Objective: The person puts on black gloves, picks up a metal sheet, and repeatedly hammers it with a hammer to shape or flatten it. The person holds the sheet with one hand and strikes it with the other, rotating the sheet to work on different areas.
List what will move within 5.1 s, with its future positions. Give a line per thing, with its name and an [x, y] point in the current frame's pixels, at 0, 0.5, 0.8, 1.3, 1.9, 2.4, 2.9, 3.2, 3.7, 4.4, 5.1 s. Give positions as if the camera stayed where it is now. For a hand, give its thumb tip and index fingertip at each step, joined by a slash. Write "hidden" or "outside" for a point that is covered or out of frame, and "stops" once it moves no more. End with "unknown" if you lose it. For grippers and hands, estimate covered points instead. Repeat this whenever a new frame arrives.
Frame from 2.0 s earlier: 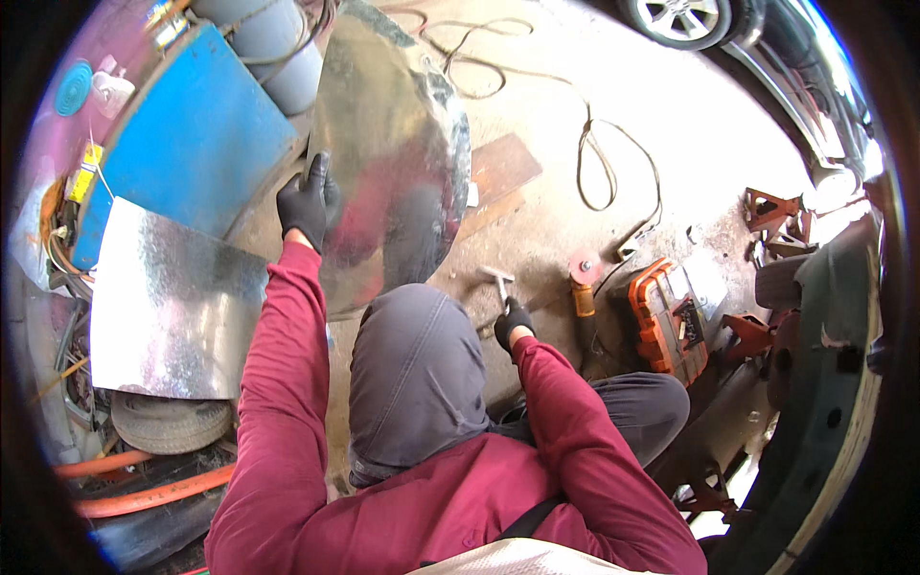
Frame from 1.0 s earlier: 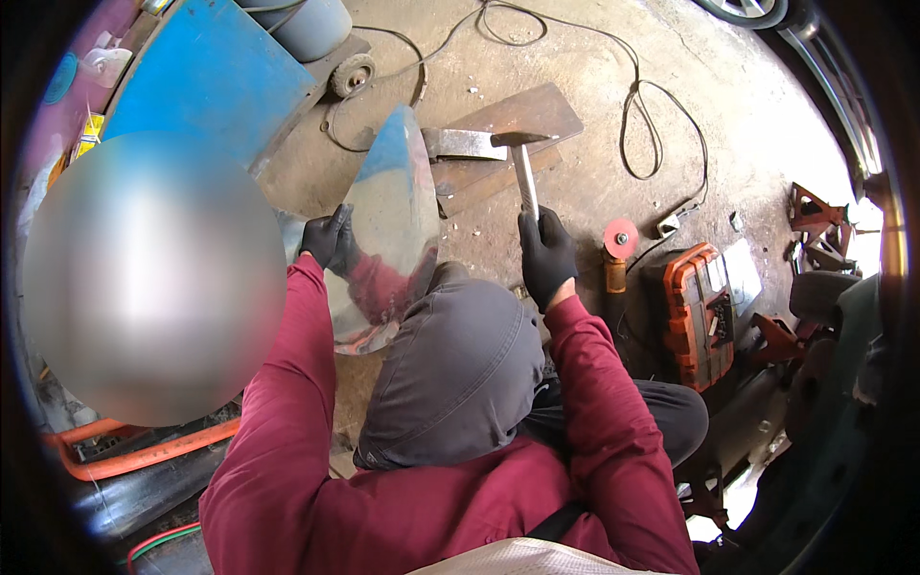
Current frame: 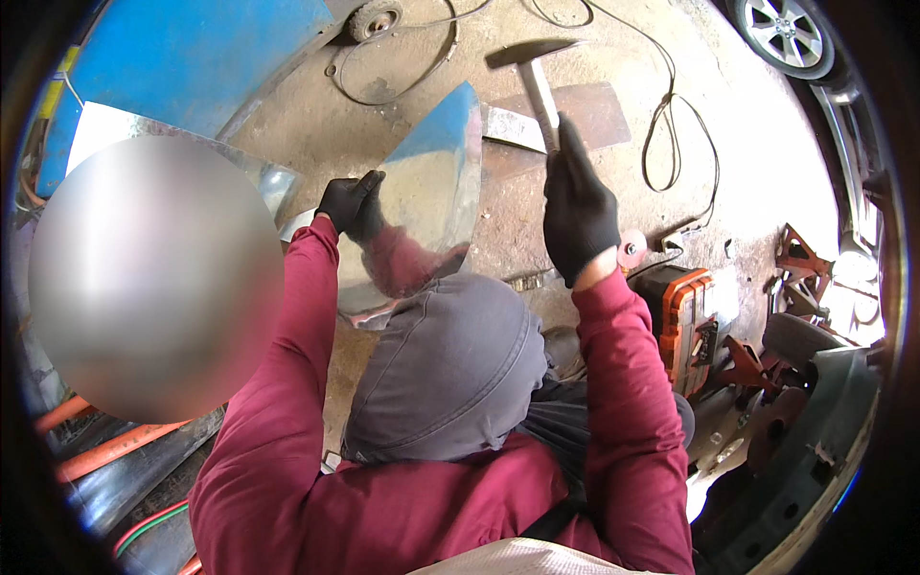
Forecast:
semicircular metal sheet: [420, 198] [422, 203] [420, 201] [423, 194] [429, 172] [423, 169] [431, 170] [436, 156] [440, 162] stops
metal-handled hammer: [540, 98] [527, 132] [542, 113] [560, 119] [584, 69] [554, 137] [523, 159] [529, 115] [550, 103] [561, 98] [563, 92]
left hand: [375, 174]/[365, 201] [377, 169]/[367, 191] [374, 172]/[360, 196] [375, 161]/[368, 177] [377, 133]/[373, 154] [368, 129]/[359, 144] [382, 124]/[370, 134] [399, 104]/[382, 125] [410, 105]/[395, 125] [411, 103]/[397, 129] [412, 112]/[399, 135]
right hand: [552, 163]/[559, 122] [543, 186]/[545, 152] [547, 174]/[553, 137] [566, 175]/[571, 147] [578, 138]/[593, 98] [522, 176]/[538, 192] [482, 192]/[494, 204] [493, 151]/[499, 167] [565, 162]/[570, 127] [571, 160]/[579, 120] [569, 157]/[580, 115]

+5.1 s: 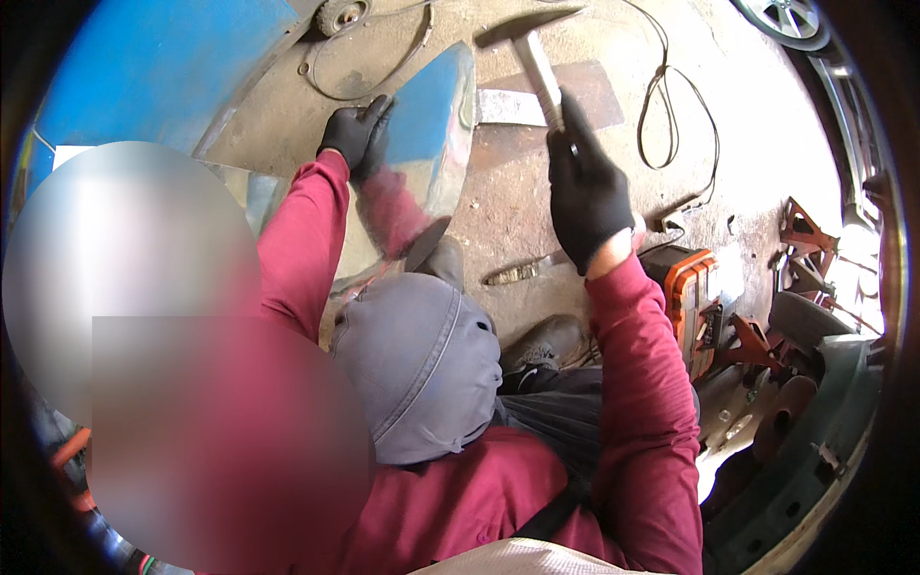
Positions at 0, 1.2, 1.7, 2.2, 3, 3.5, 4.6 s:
semicircular metal sheet: [420, 158] [419, 141] [420, 131] [421, 129] [419, 124] [416, 117] [763, 308]
metal-handled hammer: [540, 72] [567, 62] [524, 127] [581, 87] [590, 85] [587, 138] [574, 306]
left hand: [386, 103]/[377, 127] [392, 71]/[378, 104] [388, 67]/[368, 97] [385, 60]/[368, 92] [381, 58]/[364, 89] [374, 43]/[357, 78] [837, 264]/[757, 103]
right hand: [551, 144]/[562, 96] [567, 140]/[582, 93] [542, 186]/[545, 143] [578, 166]/[599, 114] [579, 164]/[603, 115] [567, 190]/[580, 173] [743, 242]/[672, 207]

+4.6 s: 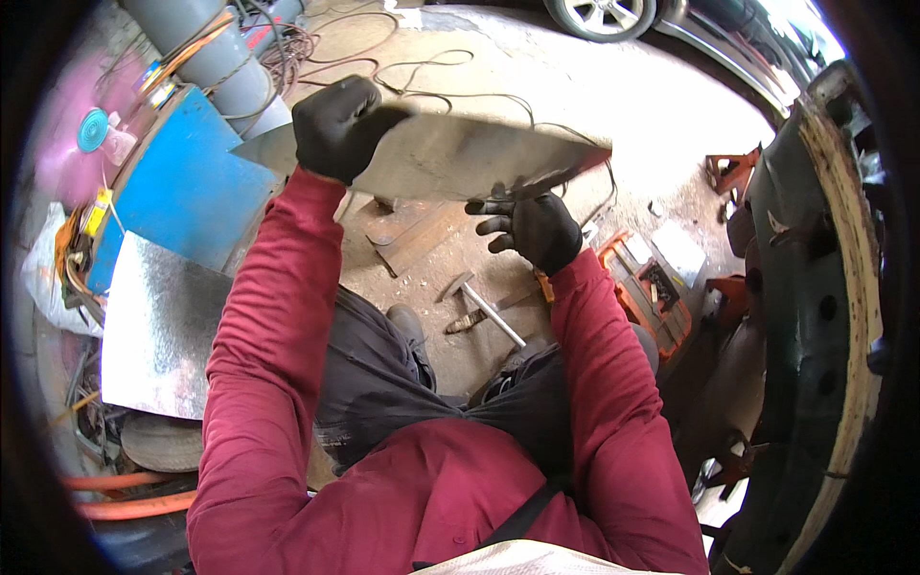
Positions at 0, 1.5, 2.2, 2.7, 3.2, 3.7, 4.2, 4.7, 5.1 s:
semicircular metal sheet: [453, 158] [428, 171] [420, 169] [397, 185] [411, 178] [409, 170] [407, 179] [415, 174] [416, 169]
left hand: [416, 113]/[360, 117] [368, 196]/[387, 165] [391, 193]/[390, 177] [354, 191]/[363, 171] [354, 209]/[378, 182] [364, 219]/[399, 195] [371, 237]/[401, 210] [410, 218]/[412, 207] [407, 209]/[412, 189]
right hand: [524, 168]/[482, 186] [489, 210]/[495, 208] [491, 217]/[496, 223] [468, 221]/[470, 222] [464, 204]/[479, 195] [472, 203]/[483, 208] [474, 215]/[481, 218] [488, 210]/[508, 211] [484, 199]/[507, 203]

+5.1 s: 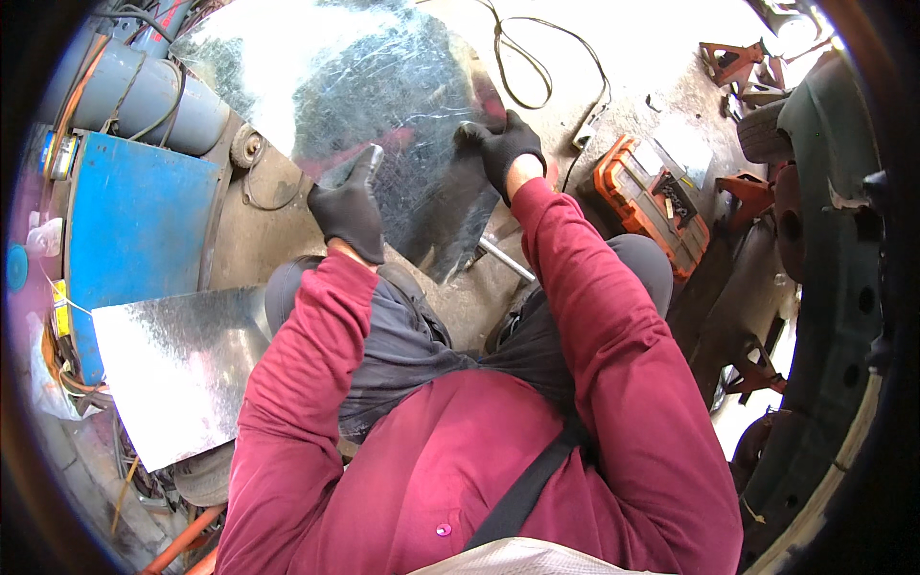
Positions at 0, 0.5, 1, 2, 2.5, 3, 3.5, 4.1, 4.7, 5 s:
semicircular metal sheet: [367, 112] [360, 123] [356, 117] [303, 97] [300, 113] [354, 197] [332, 205] [365, 179] [383, 132] [386, 122]
curved steel dolly block: hidden hidden hidden hidden [340, 119] [340, 119] [342, 113] [478, 199] hidden hidden
left hand: [367, 168]/[366, 140] [307, 215]/[340, 164] [368, 178]/[366, 165] [294, 168]/[296, 153] [250, 188]/[257, 157] [337, 234]/[346, 210] [322, 246]/[342, 229] [326, 202]/[343, 180] [350, 160]/[379, 146] [308, 141]/[318, 105]
right hand: [462, 128]/[491, 124] [462, 149]/[472, 139] [457, 148]/[481, 138] [480, 114]/[520, 85] [466, 230]/[480, 202] [448, 110]/[460, 106] [371, 127]/[347, 123] [476, 216]/[495, 201] [459, 129]/[452, 145] [453, 133]/[451, 137]

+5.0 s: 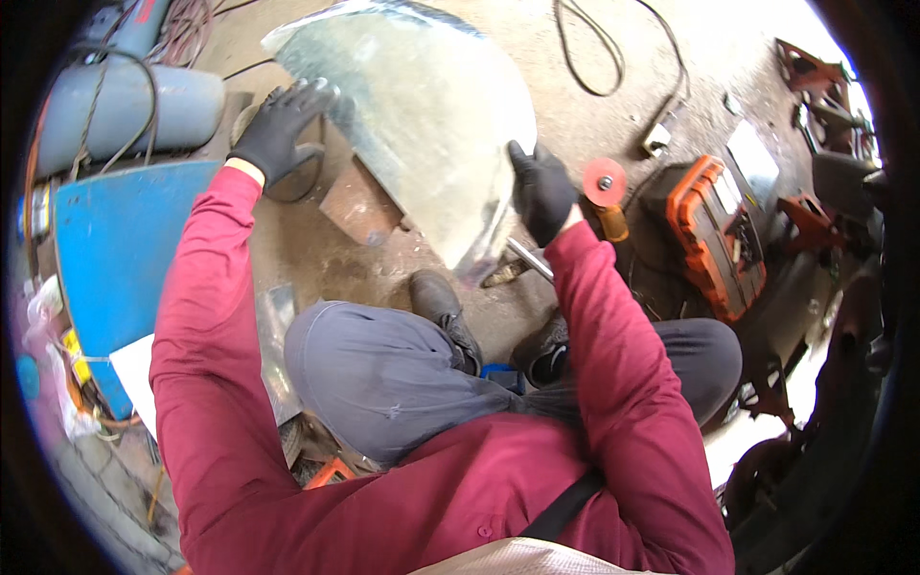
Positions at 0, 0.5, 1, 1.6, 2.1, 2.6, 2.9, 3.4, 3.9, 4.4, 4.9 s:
semicircular metal sheet: [420, 122] [508, 129] [497, 153] [391, 155] [395, 151] [394, 139] [401, 132] [390, 128] [402, 120] stops
metal-handled hammer: [526, 257] [526, 257] [526, 257] [526, 257] [518, 248] [549, 226] [546, 200] [527, 145] [552, 162] [547, 244] [537, 235]
rusty steel base plate: [362, 204] [400, 179] [373, 165] [346, 163] stops
left hand: [318, 144]/[327, 97] [375, 165]/[374, 171] [376, 176]/[401, 162] [352, 188]/[354, 179] [366, 174]/[364, 172] [391, 201]/[381, 215] [408, 181]/[391, 207] [402, 121]/[378, 99] [461, 123]/[433, 74] [462, 121]/[441, 73] [461, 125]/[442, 75]
right hand: [510, 144]/[506, 144] [604, 126]/[586, 109] [591, 187]/[578, 178] [441, 232]/[439, 238] [526, 266]/[535, 247] [516, 233]/[516, 237] [494, 204]/[494, 209] [489, 144]/[493, 149] [512, 170]/[512, 178] [556, 271]/[547, 273] [548, 263]/[542, 272]

